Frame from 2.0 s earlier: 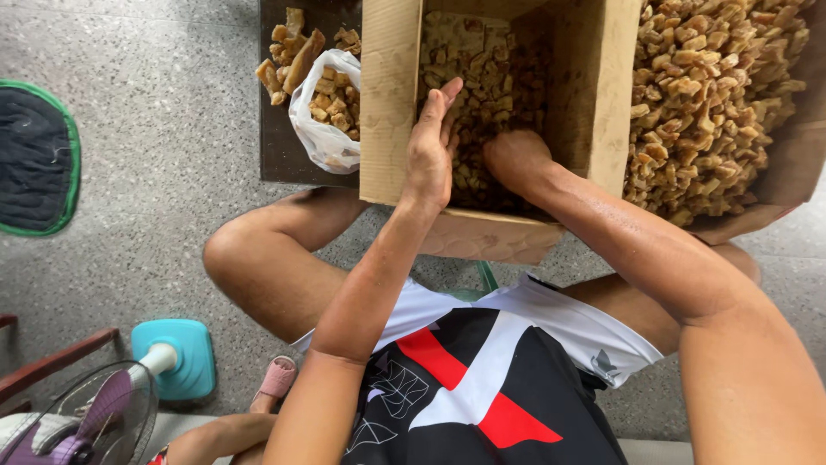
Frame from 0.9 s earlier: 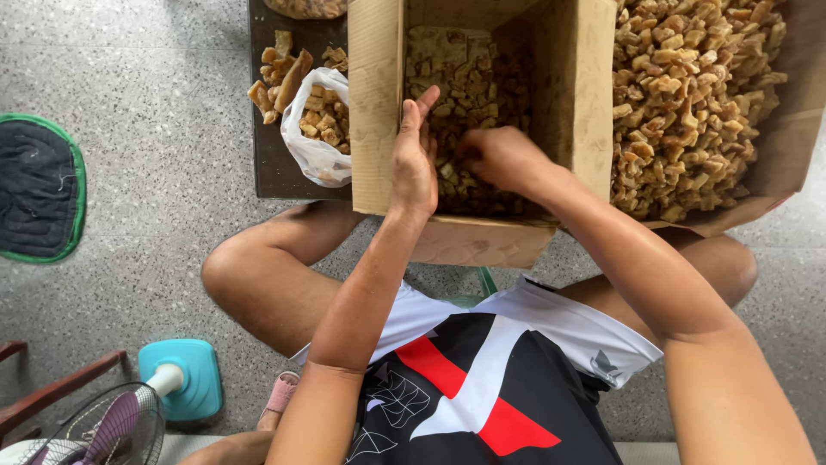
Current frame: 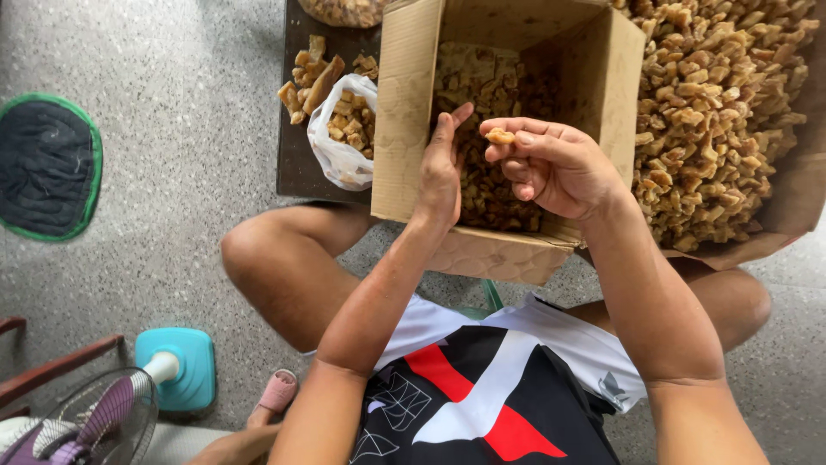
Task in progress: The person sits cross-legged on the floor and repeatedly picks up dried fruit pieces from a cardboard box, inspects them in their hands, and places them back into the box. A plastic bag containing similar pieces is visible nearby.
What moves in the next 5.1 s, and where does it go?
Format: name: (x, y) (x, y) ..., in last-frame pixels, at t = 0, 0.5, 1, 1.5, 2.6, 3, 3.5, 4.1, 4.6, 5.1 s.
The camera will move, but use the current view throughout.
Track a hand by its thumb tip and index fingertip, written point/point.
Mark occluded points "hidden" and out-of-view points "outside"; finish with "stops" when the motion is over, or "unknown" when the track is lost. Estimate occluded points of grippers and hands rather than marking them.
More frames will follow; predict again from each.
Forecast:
left hand: (441, 118)/(472, 106) (456, 137)/(471, 131) (439, 122)/(462, 106) (438, 121)/(462, 104) (479, 127)/(504, 132) (480, 137)/(489, 122) (464, 123)/(486, 119) (467, 132)/(494, 121) (474, 142)/(496, 133) (472, 147)/(496, 132)
right hand: (527, 128)/(492, 127) (371, 100)/(379, 84) (469, 174)/(478, 135) (454, 124)/(452, 75) (547, 154)/(526, 127) (563, 116)/(523, 115) (567, 123)/(528, 116) (567, 127)/(529, 114) (550, 149)/(522, 125) (564, 145)/(525, 125)

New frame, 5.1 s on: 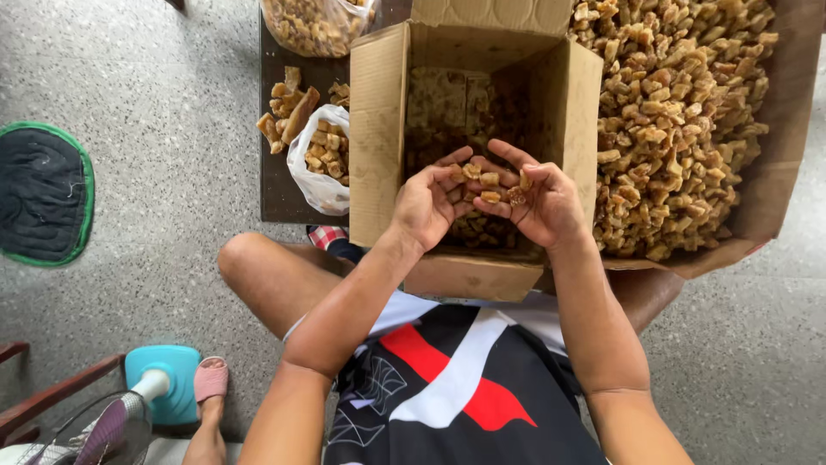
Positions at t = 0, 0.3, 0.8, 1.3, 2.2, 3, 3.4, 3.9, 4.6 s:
left hand: (444, 171)/(467, 155) (449, 178)/(466, 156) (456, 186)/(464, 155) (411, 162)/(431, 138) (415, 150)/(435, 139) (417, 152)/(436, 140) (418, 152)/(439, 140) (435, 158)/(458, 155) (426, 158)/(453, 141)
right hand: (530, 170)/(494, 149) (528, 168)/(502, 154) (470, 198)/(476, 178) (649, 134)/(683, 108) (474, 191)/(466, 165) (461, 203)/(442, 181) (471, 228)/(448, 200) (517, 142)/(479, 146) (525, 140)/(502, 134)

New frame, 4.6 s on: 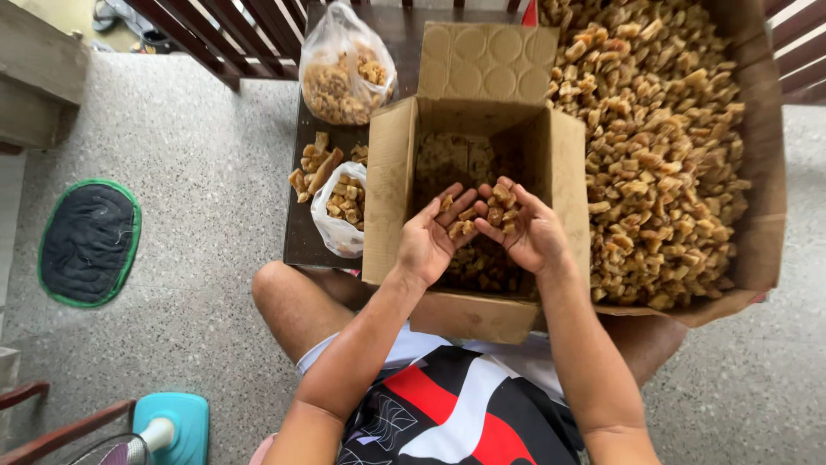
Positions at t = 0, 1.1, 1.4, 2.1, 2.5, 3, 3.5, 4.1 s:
handful of dried fruit pieces: (488, 211) (481, 217) (483, 230) hidden hidden hidden hidden hidden
left hand: (432, 197)/(457, 184) (447, 210)/(451, 187) (483, 235)/(491, 212) (455, 232)/(456, 205) (454, 227)/(455, 202) (450, 223)/(450, 199) (452, 221)/(453, 197) (447, 211)/(461, 197)
right hand: (519, 184)/(499, 179) (511, 199)/(493, 193) (494, 208)/(475, 208) (621, 198)/(637, 176) (474, 265)/(452, 266) (471, 248)/(464, 233) (456, 244)/(447, 228) (494, 226)/(470, 211)

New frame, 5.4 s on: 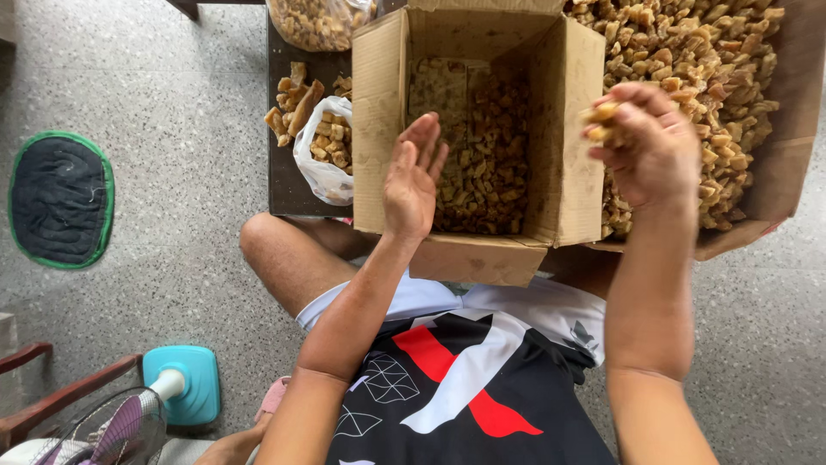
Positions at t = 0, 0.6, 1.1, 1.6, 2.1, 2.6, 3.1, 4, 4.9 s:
handful of dried fruit pieces: hidden hidden hidden hidden (486, 144) (481, 150) (652, 108) hidden hidden
left hand: (409, 148)/(424, 122) (374, 160)/(397, 124) (384, 154)/(408, 124) (391, 151)/(413, 122) (395, 150)/(417, 124) (403, 143)/(439, 126) (402, 142)/(436, 128) (404, 146)/(437, 130) (416, 143)/(446, 134)
right hand: (611, 109)/(609, 97) (460, 216)/(434, 216) (491, 144)/(483, 103) (476, 181)/(454, 157) (484, 139)/(476, 127) (523, 119)/(474, 116) (661, 88)/(650, 74) (447, 186)/(448, 160) (515, 123)/(474, 132)

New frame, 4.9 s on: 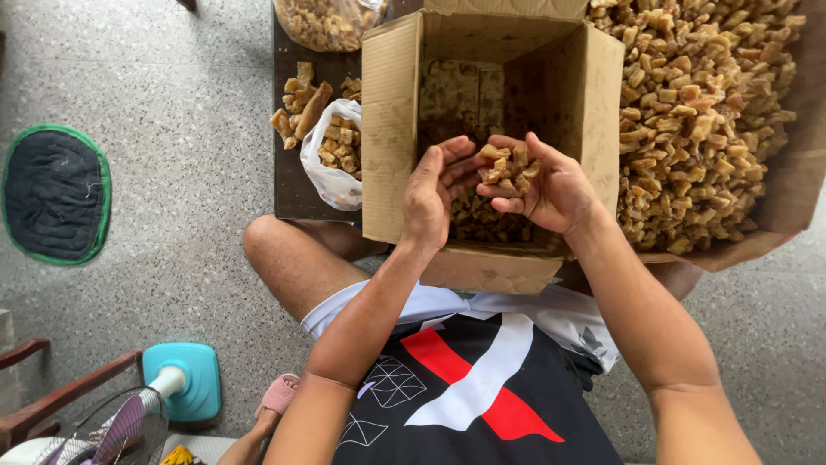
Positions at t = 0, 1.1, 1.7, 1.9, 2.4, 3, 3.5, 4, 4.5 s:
handful of dried fruit pieces: (508, 168) (663, 112) hidden hidden hidden hidden hidden hidden hidden
handful of dried fruit pieces: hidden hidden hidden hidden hidden hidden (526, 159) (667, 123) hidden
right hand: (535, 134)/(491, 141) (667, 109)/(667, 96) (494, 183)/(468, 179) (500, 162)/(486, 125) (476, 173)/(466, 162) (481, 167)/(476, 146) (556, 135)/(520, 134) (675, 113)/(662, 104) (473, 189)/(468, 164)

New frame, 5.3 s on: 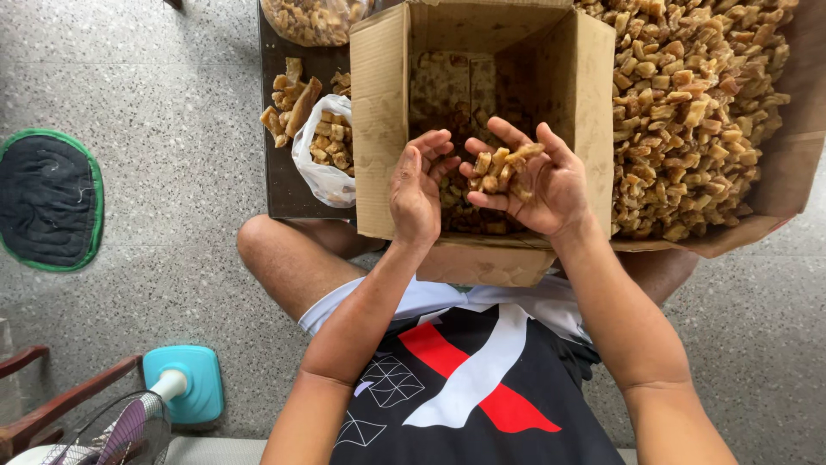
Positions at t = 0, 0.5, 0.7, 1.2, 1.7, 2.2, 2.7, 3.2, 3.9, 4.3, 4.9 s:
handful of dried fruit pieces: hidden hidden hidden hidden hidden hidden hidden hidden (505, 156) (534, 161) hidden
left hand: (407, 152)/(436, 137) (424, 151)/(444, 138) (420, 151)/(445, 138) (474, 162)/(474, 145) (468, 163)/(465, 137) (382, 181)/(408, 139) (383, 178)/(407, 142) (389, 170)/(412, 138) (393, 163)/(420, 137) (394, 162)/(422, 137) (401, 165)/(428, 141)
right hand: (547, 124)/(491, 121) (532, 138)/(484, 128) (551, 126)/(485, 130) (529, 134)/(475, 149) (555, 129)/(506, 148) (603, 128)/(604, 115) (454, 171)/(437, 174) (447, 134)/(449, 98) (523, 122)/(478, 126) (548, 134)/(522, 126) (502, 100)/(505, 65)

